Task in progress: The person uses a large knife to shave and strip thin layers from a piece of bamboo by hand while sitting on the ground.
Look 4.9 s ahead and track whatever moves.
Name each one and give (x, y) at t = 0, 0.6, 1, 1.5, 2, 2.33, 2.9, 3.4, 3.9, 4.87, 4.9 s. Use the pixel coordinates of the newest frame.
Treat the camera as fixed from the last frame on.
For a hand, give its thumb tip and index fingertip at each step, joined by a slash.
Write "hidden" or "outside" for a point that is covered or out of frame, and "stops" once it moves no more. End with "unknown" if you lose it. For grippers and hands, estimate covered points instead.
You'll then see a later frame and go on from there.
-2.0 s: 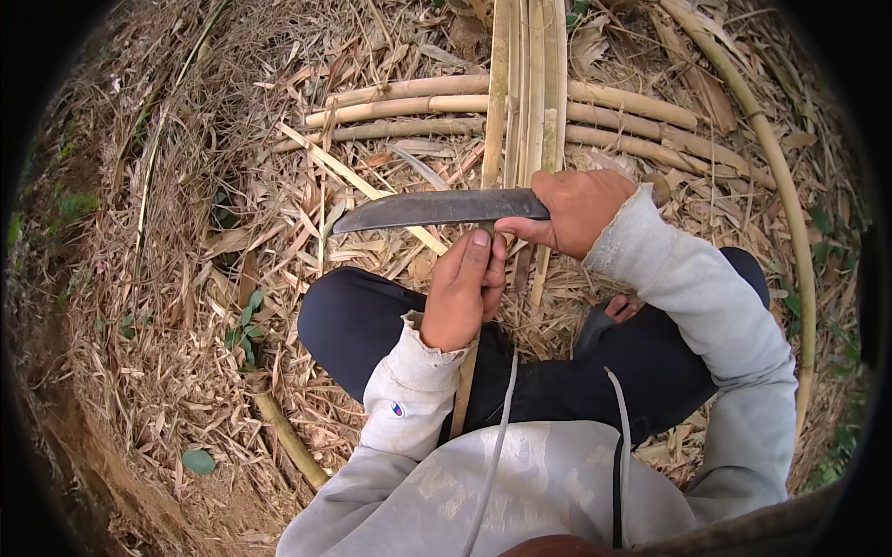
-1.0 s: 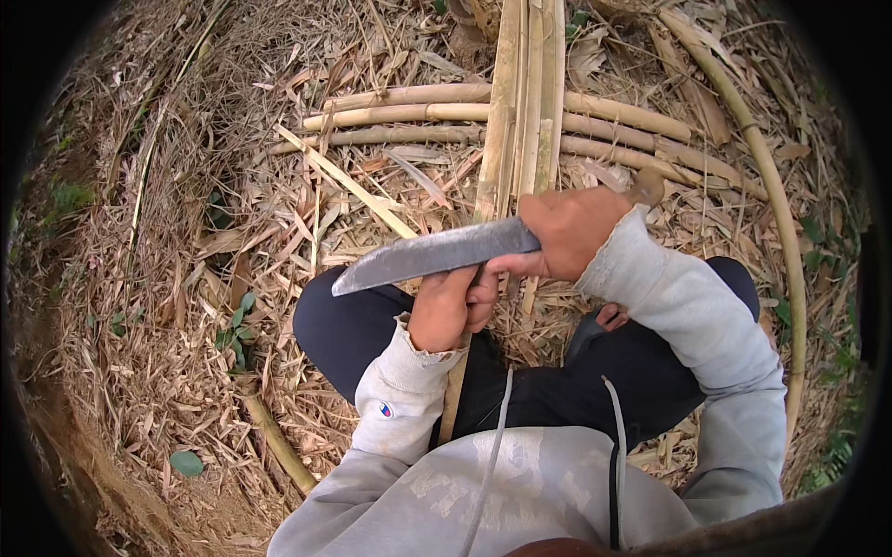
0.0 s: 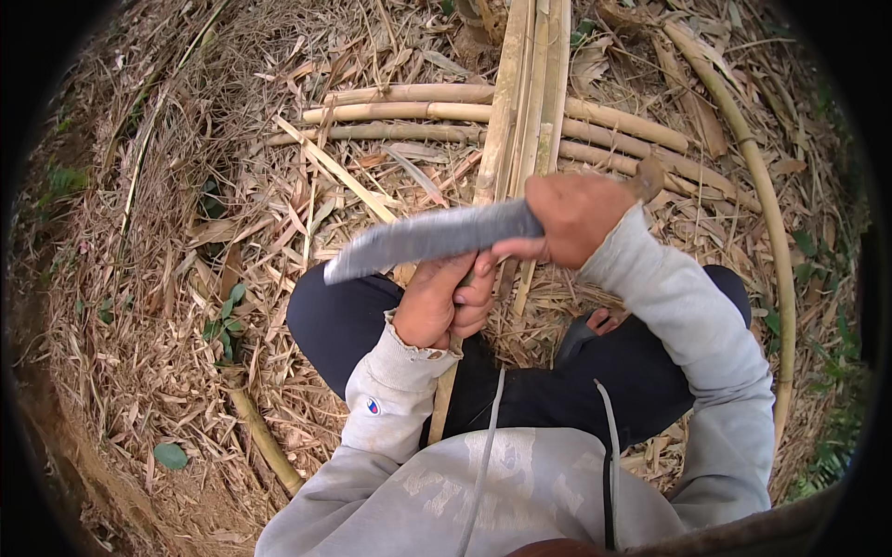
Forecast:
large knife with wooden handle: (481, 227) (476, 218) (476, 208) (483, 209) (483, 212) (482, 226) (512, 157) (560, 44) (668, 45) (564, 77) (541, 100)
thin split bamboo strip: (470, 274) (475, 272) (474, 269) (484, 243) (484, 242) (487, 254) (489, 231) (501, 203) (508, 201) (517, 188) (515, 189)
left hand: (469, 230)/(484, 263) (465, 236)/(489, 253) (468, 235)/(487, 258) (472, 236)/(491, 260) (472, 248)/(490, 271) (477, 258)/(496, 280) (472, 277)/(485, 302) (476, 282)/(488, 309) (479, 280)/(493, 300) (512, 201)/(517, 244) (512, 203)/(518, 245)
right hand: (503, 240)/(556, 204) (499, 247)/(549, 202) (501, 241)/(553, 201) (510, 224)/(560, 182) (508, 229)/(557, 206) (513, 250)/(556, 206) (546, 166)/(587, 166) (591, 91)/(611, 126) (666, 52)/(641, 92) (597, 129)/(598, 150) (585, 151)/(600, 161)

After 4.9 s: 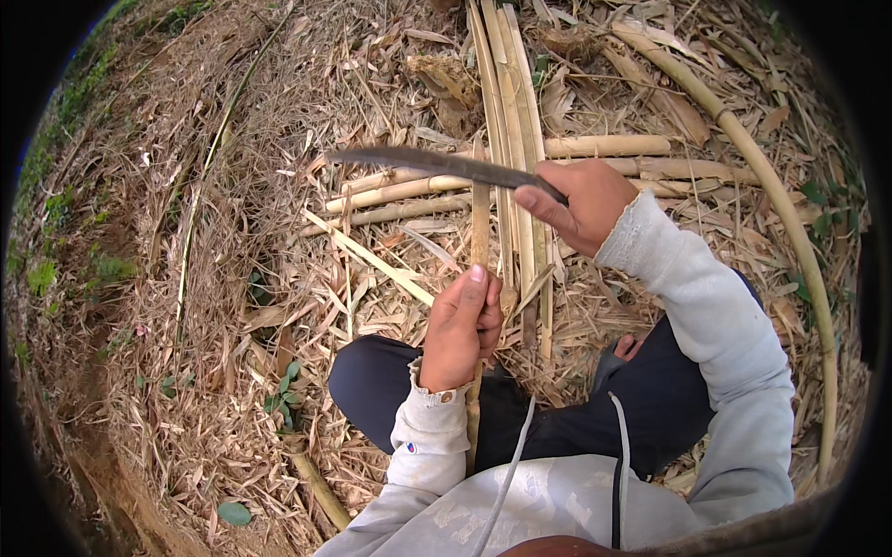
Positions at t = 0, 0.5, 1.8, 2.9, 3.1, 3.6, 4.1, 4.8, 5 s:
large knife with wooden handle: (481, 171) (490, 269) (476, 218) (477, 244) (482, 234) (481, 237) (491, 185) (487, 156) (476, 210)
thin split bamboo strip: (479, 253) (491, 247) (483, 274) (484, 283) (487, 282) (488, 281) (489, 274) (488, 288) (487, 289)
left hand: (479, 266)/(494, 300) (486, 287)/(500, 314) (483, 289)/(495, 316) (471, 294)/(489, 328) (477, 292)/(488, 327) (467, 289)/(485, 325) (483, 289)/(490, 330) (474, 302)/(482, 340) (471, 300)/(479, 341)
right hand: (518, 207)/(557, 203) (512, 262)/(557, 232) (492, 257)/(541, 232) (503, 274)/(542, 227) (508, 261)/(546, 217) (505, 250)/(549, 221) (509, 226)/(552, 200) (519, 185)/(565, 204) (502, 247)/(553, 226)

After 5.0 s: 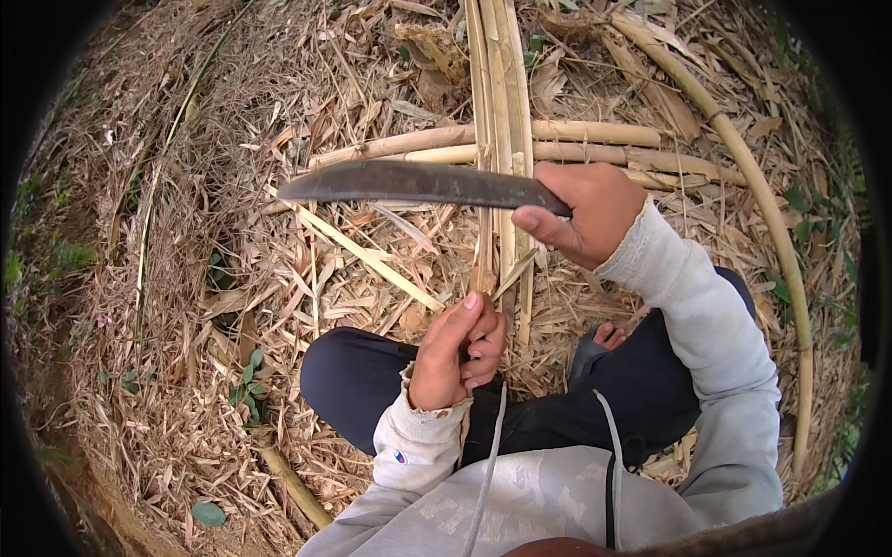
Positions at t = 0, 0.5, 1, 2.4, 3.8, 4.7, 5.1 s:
large knife with wooden handle: (477, 188) (467, 268) (512, 92) (481, 198) (488, 174) (490, 222) (565, 64)
thin split bamboo strip: (484, 277) (489, 302) (483, 275) (485, 272) (478, 283) (490, 287) (491, 288)
left hand: (466, 289)/(473, 335) (469, 280)/(486, 331) (460, 285)/(479, 341) (486, 291)/(501, 314) (484, 306)/(491, 326) (494, 311)/(499, 328) (488, 313)/(497, 336)
right hand: (510, 232)/(556, 211) (492, 279)/(542, 232) (539, 154)/(576, 170) (502, 238)/(548, 204) (510, 200)/(547, 182) (535, 170)/(568, 174) (565, 104)/(596, 133)

